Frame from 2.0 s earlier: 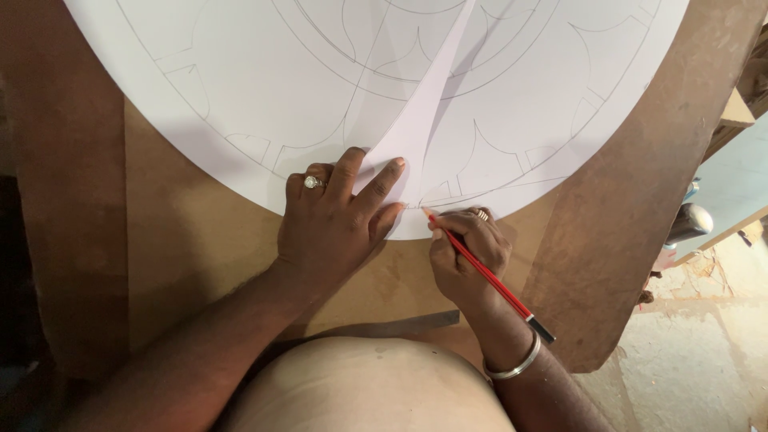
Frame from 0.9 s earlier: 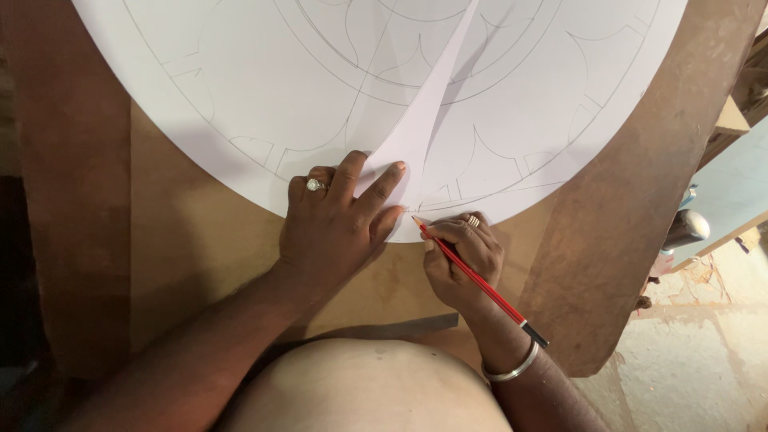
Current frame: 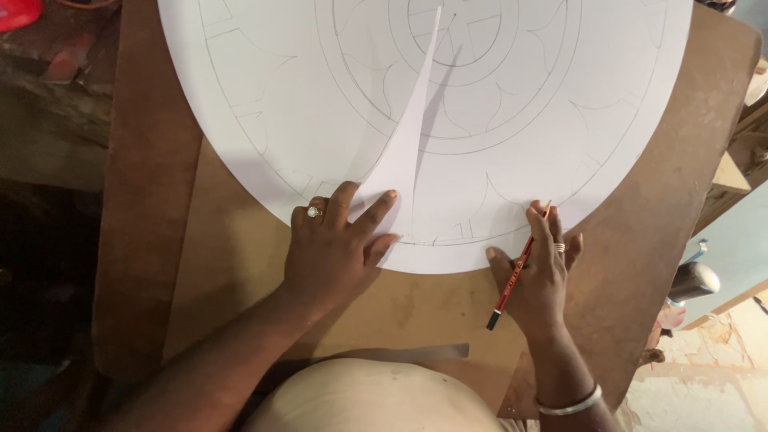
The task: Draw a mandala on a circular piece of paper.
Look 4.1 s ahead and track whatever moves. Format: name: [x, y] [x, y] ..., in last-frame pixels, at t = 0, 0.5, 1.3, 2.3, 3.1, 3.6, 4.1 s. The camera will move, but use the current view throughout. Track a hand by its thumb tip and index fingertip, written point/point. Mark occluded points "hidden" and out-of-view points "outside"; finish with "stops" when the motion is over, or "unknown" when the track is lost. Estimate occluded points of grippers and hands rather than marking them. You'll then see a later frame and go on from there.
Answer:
red pencil with black end: [520, 265] [477, 303] [461, 276] [484, 305] [483, 289] stops
curved tapered white paper template: [400, 154] [360, 128] [350, 114] [413, 156] stops
large circular white paper with mandala sketch: [432, 96] [445, 100] [403, 94] [390, 131] stops
left hand: [392, 241]/[390, 195] [344, 246]/[347, 149] [351, 214]/[328, 132] [407, 224]/[405, 177] stops
right hand: [497, 249]/[528, 216] [456, 290]/[478, 250] [441, 267]/[460, 227] [457, 257]/[463, 229] [435, 243]/[436, 242] stops

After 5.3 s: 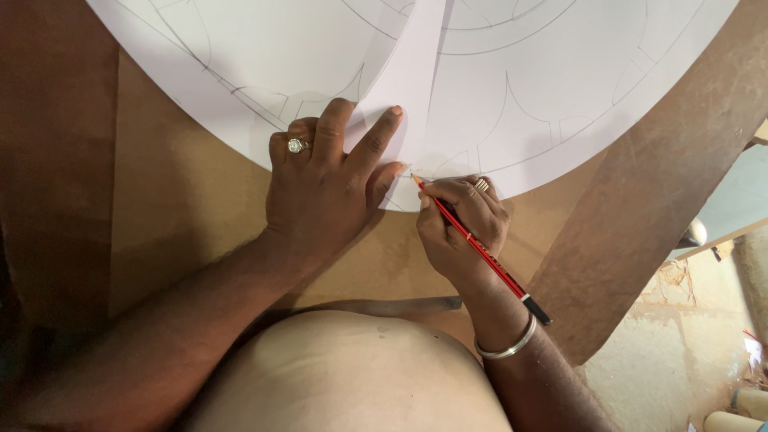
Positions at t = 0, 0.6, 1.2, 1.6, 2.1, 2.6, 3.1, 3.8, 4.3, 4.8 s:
red pencil with black end: [480, 248] [486, 251] [488, 256] [485, 255] [484, 254] [480, 256] [503, 265] stops
left hand: [398, 171]/[391, 111] [398, 176]/[393, 117] [398, 176]/[394, 119] [399, 178]/[394, 120] [398, 179]/[394, 121] [392, 185]/[384, 127] [395, 189]/[391, 132] [400, 188]/[397, 133] stops
right hand: [429, 197]/[429, 193] [431, 196]/[434, 196] [438, 197]/[439, 196] [436, 196]/[438, 194] [436, 197]/[438, 196] [434, 199]/[433, 197] [452, 203]/[461, 197] [459, 200]/[465, 197] [453, 204]/[457, 204] [449, 206]/[452, 204]

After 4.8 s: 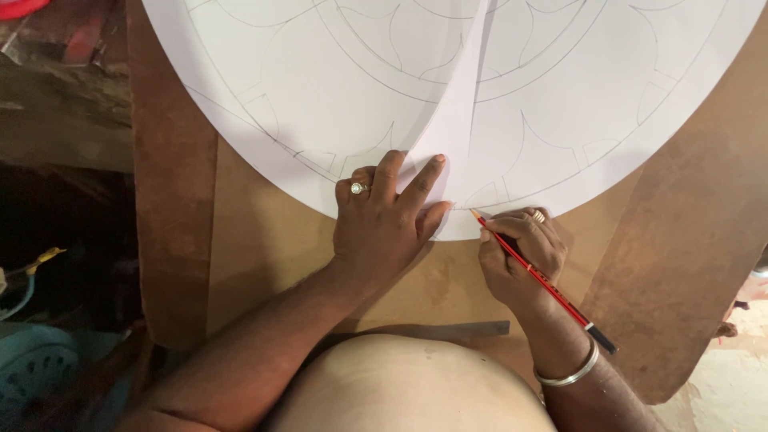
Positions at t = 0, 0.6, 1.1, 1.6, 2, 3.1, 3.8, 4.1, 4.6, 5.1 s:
red pencil with black end: [544, 281] [541, 277] [536, 275] [534, 276] [531, 275] [530, 274] [529, 273] [533, 276] [538, 272] [579, 235]
right hand: [489, 226]/[491, 225] [485, 228]/[487, 226] [480, 226]/[484, 226] [480, 227]/[483, 226] [480, 227]/[482, 226] [477, 222]/[481, 221] [477, 223]/[480, 221] [478, 229]/[480, 225] [486, 219]/[490, 215] [568, 192]/[584, 172]

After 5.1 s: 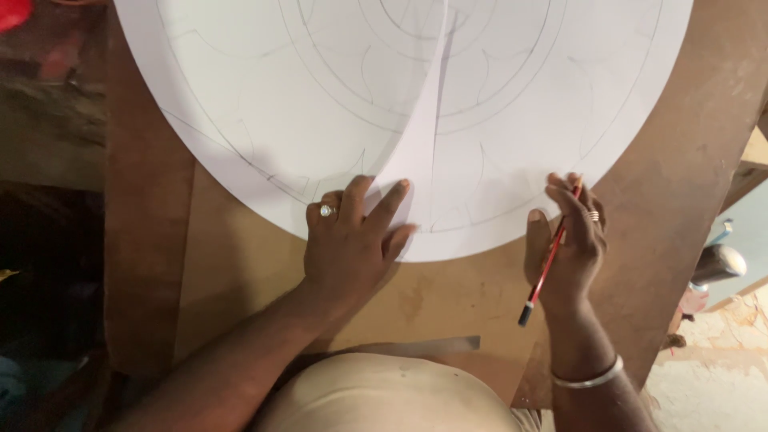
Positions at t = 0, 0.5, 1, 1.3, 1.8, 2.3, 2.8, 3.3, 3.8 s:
red pencil with black end: [552, 251] [529, 256] [467, 297] [443, 299] [451, 295] [510, 257] [493, 275] [470, 288] [456, 291]
curved tapered white paper template: [416, 151] [393, 152] [288, 82] [256, 71] [369, 143] [375, 141] [360, 131] [338, 133] [361, 126]
large circular white paper with mandala sketch: [406, 90] [424, 55] [441, 34] [428, 28] [424, 29] [439, 61] [437, 53] [431, 42] [444, 42]
left hand: [411, 231]/[404, 182] [384, 263]/[372, 186] [309, 204]/[282, 121] [294, 190]/[248, 113] [376, 240]/[349, 170] [378, 241]/[355, 169] [366, 235]/[340, 159] [350, 241]/[321, 158] [375, 231]/[336, 147]
right hand: [540, 210]/[554, 192] [505, 243]/[533, 209] [445, 280]/[461, 236] [426, 281]/[435, 234] [433, 274]/[444, 232] [485, 246]/[513, 206] [470, 264]/[495, 222] [452, 275]/[472, 236] [438, 280]/[458, 238]

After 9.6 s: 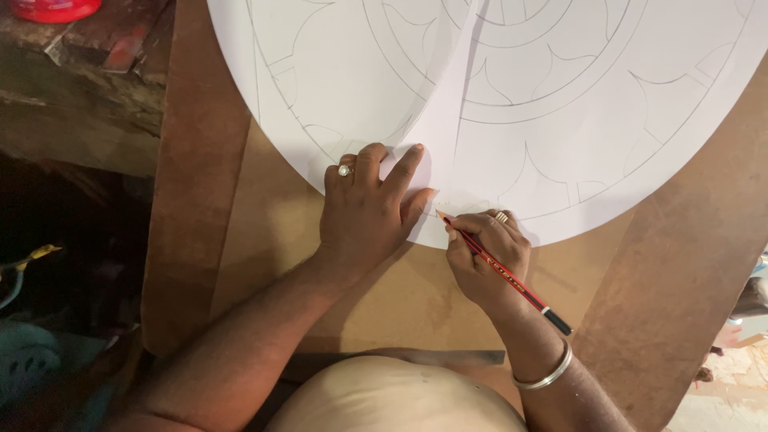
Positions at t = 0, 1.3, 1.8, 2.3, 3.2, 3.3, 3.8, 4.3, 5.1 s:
red pencil with black end: [503, 272] [518, 287] [511, 285] stops
right hand: [453, 228]/[455, 227] [471, 237]/[472, 234] stops

